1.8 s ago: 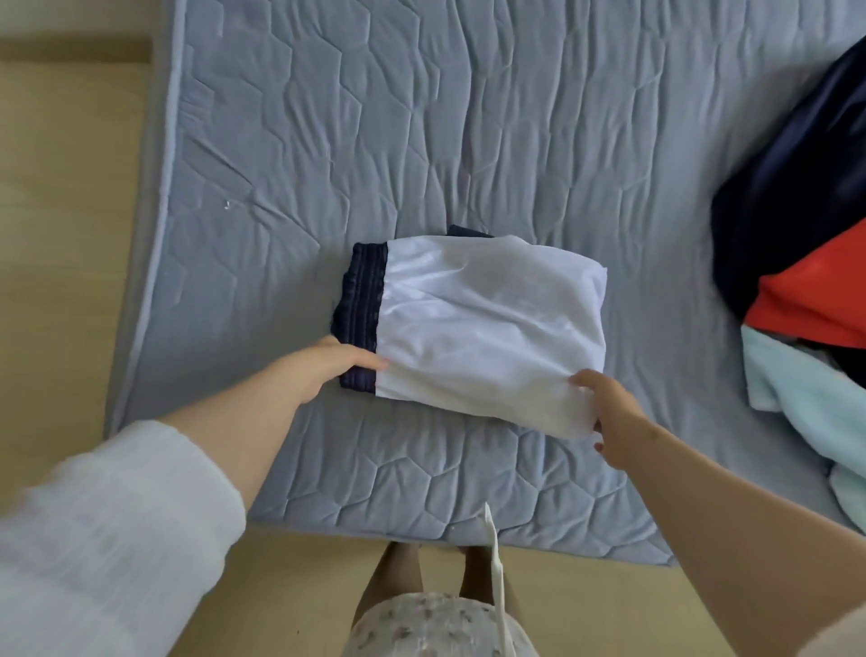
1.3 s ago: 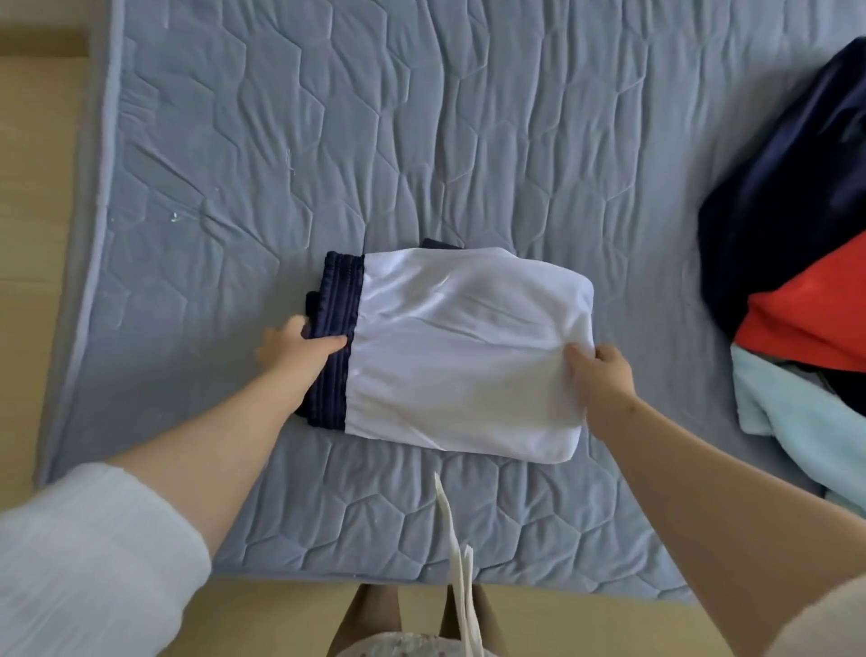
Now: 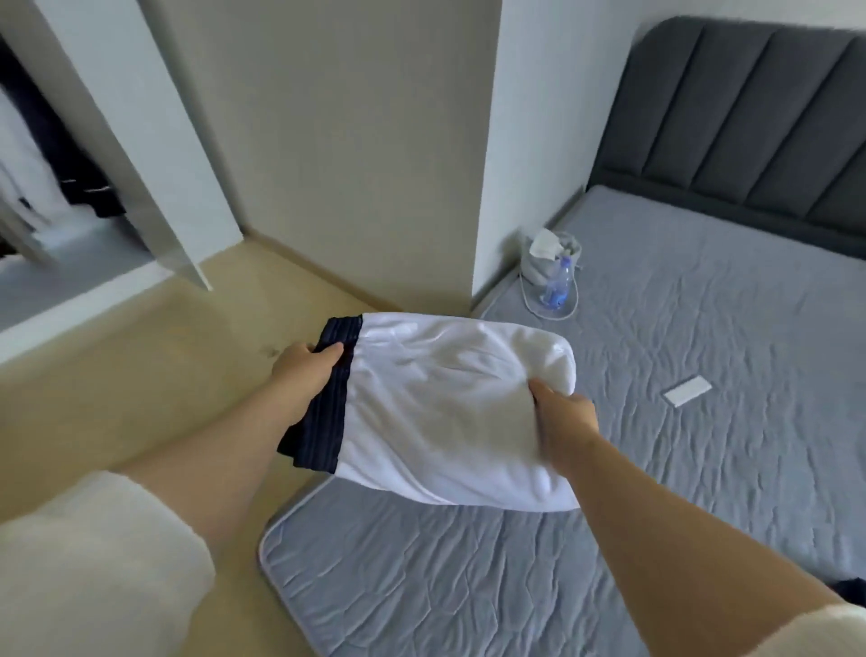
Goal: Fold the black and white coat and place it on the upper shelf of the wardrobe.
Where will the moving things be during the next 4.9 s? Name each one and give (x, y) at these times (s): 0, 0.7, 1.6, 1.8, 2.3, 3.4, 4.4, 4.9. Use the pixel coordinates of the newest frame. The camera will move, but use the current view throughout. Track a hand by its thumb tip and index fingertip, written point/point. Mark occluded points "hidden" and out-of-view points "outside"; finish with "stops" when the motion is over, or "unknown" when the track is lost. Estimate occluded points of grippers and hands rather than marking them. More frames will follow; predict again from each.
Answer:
folded black and white coat: (433, 410) outside outside outside outside outside outside outside
left hand: (339, 339)/(332, 359) outside outside outside outside outside outside outside
right hand: (534, 377)/(543, 397) outside outside outside outside outside outside outside

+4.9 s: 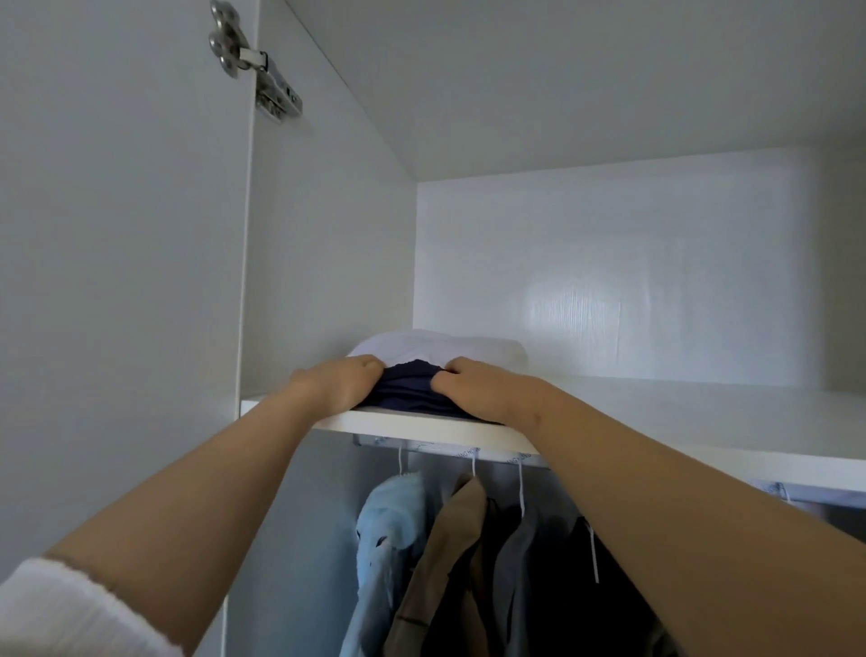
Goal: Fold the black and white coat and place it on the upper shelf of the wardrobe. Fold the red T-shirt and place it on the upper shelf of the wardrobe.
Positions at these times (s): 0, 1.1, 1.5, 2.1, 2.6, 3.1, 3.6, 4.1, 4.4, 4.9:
folded black and white coat: (422, 366) (371, 375) (371, 375) (371, 375) hidden hidden hidden hidden hidden hidden
left hand: (368, 361)/(382, 377) (349, 376)/(368, 363) outside unknown
right hand: (428, 375)/(434, 375) (454, 377)/(453, 369) outside unknown

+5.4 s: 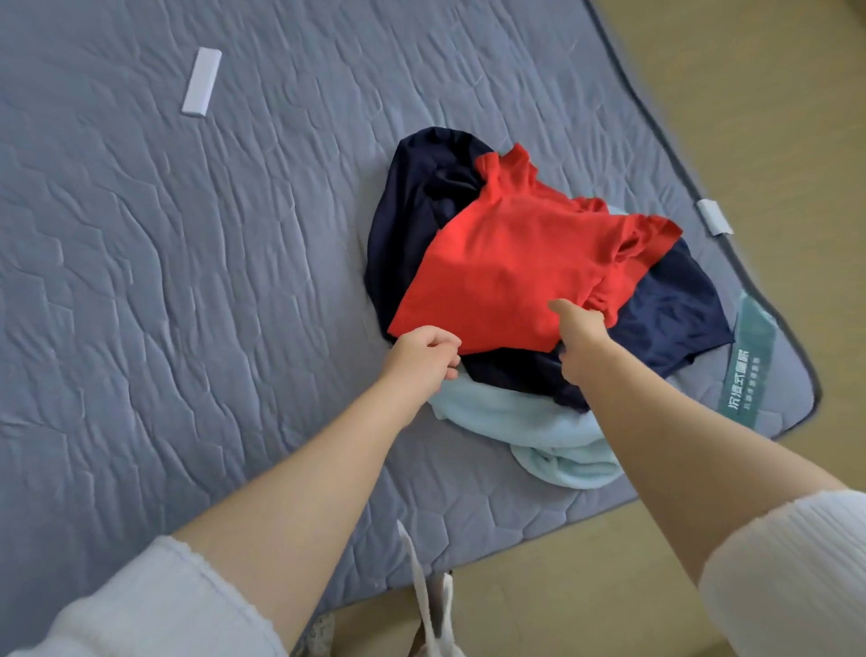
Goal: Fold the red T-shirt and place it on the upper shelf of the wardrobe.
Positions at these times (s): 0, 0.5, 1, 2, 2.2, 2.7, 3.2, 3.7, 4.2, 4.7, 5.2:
red polo T-shirt: (525, 264) (520, 252) (230, 359) outside outside outside outside outside outside outside outside
left hand: (448, 340)/(464, 341) (357, 351)/(377, 342) outside unknown
right hand: (547, 299)/(570, 312) (456, 277)/(456, 287) outside unknown

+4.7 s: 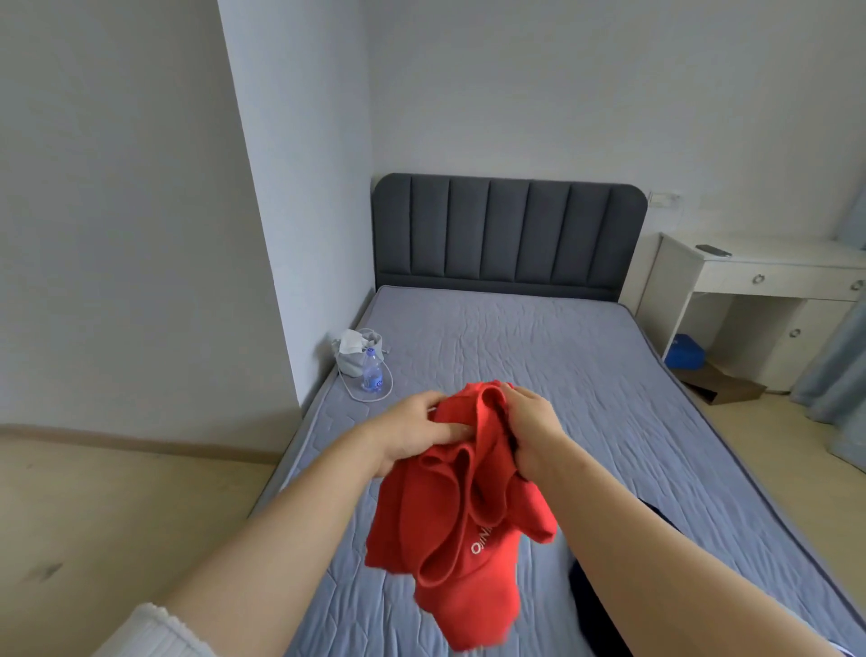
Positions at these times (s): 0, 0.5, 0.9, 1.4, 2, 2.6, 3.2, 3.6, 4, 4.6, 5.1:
red polo T-shirt: (460, 508) (447, 461) (428, 458) (472, 496) (459, 488) (467, 508) (490, 499) (455, 483) (436, 465) (462, 474) (464, 454)
left hand: (477, 430)/(471, 412) (411, 381)/(413, 389) (398, 394)/(416, 388) (448, 373)/(450, 384) (432, 372)/(446, 373) (423, 335)/(428, 343) (451, 414)/(459, 381) (443, 386)/(455, 359) (437, 338)/(460, 343) (407, 364)/(411, 336) (440, 371)/(452, 351)
right hand: (488, 395)/(471, 393) (513, 395)/(532, 399) (462, 406)/(447, 394) (483, 357)/(481, 370) (487, 384)/(492, 392) (469, 383)/(468, 400) (468, 381)/(469, 387) (484, 398)/(492, 385) (454, 423)/(459, 412) (499, 386)/(512, 387) (461, 353)/(474, 348)

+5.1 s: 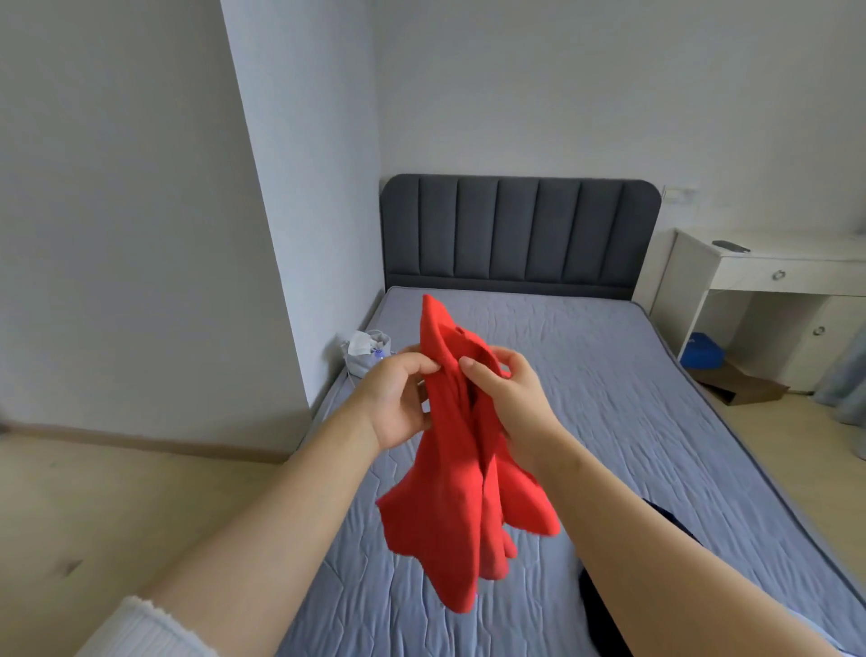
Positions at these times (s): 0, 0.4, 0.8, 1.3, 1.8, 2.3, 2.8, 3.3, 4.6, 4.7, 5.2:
red polo T-shirt: (460, 461) (450, 494) (461, 508) (439, 476) (446, 536) (451, 539) (447, 586) outside (431, 613) stops
left hand: (436, 376)/(448, 356) (398, 383)/(412, 361) (469, 419)/(467, 385) (458, 416)/(466, 381) (436, 436)/(445, 415) (427, 479)/(428, 441) (411, 510)/(411, 473) (363, 583)/(381, 560) (427, 496)/(420, 460) (426, 521)/(423, 490) outside
right hand: (457, 358)/(471, 353) (490, 363)/(493, 358) (459, 354)/(458, 357) (459, 422)/(452, 418) (481, 438)/(479, 442) (516, 443)/(502, 449) (461, 488)/(459, 485) (403, 564)/(397, 557) (455, 500)/(473, 471) (447, 530)/(463, 500) outside

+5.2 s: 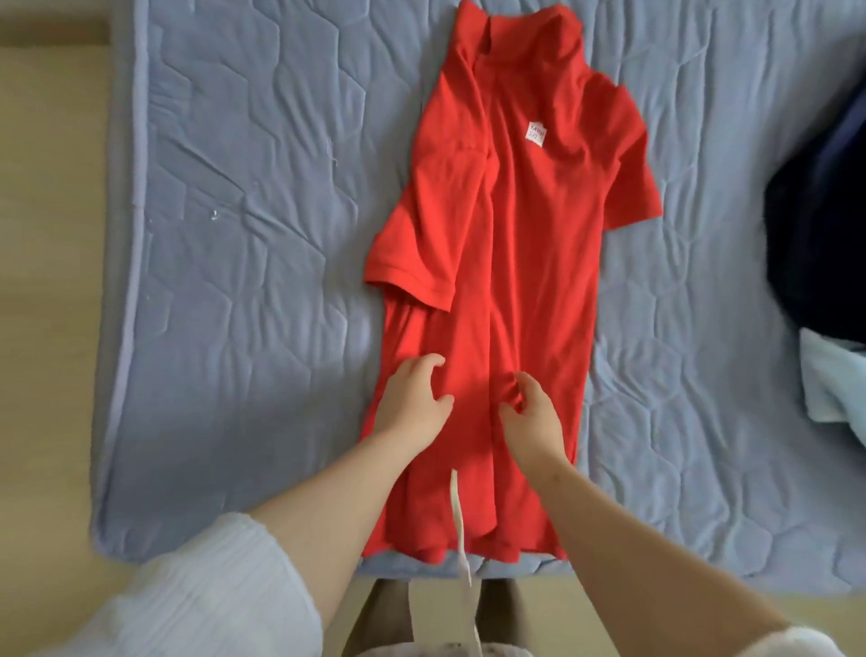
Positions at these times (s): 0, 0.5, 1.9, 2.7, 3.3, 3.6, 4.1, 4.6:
red polo T-shirt: (501, 291) (486, 315) (506, 352) (522, 347) (508, 332) (510, 343) stops
left hand: (447, 391)/(441, 354) (441, 514)/(427, 486) (340, 569)/(343, 563) (292, 593)/(306, 555) (341, 611)/(355, 568) (401, 573)/(394, 522) (374, 413)/(390, 404) (459, 346)/(438, 297)
right hand: (505, 405)/(511, 369) (516, 530)/(520, 490) (650, 624)/(644, 608) (766, 655)/(729, 613) (669, 624)/(648, 585) (656, 603)/(634, 570) (536, 450)/(534, 423) (531, 380)/(523, 354)

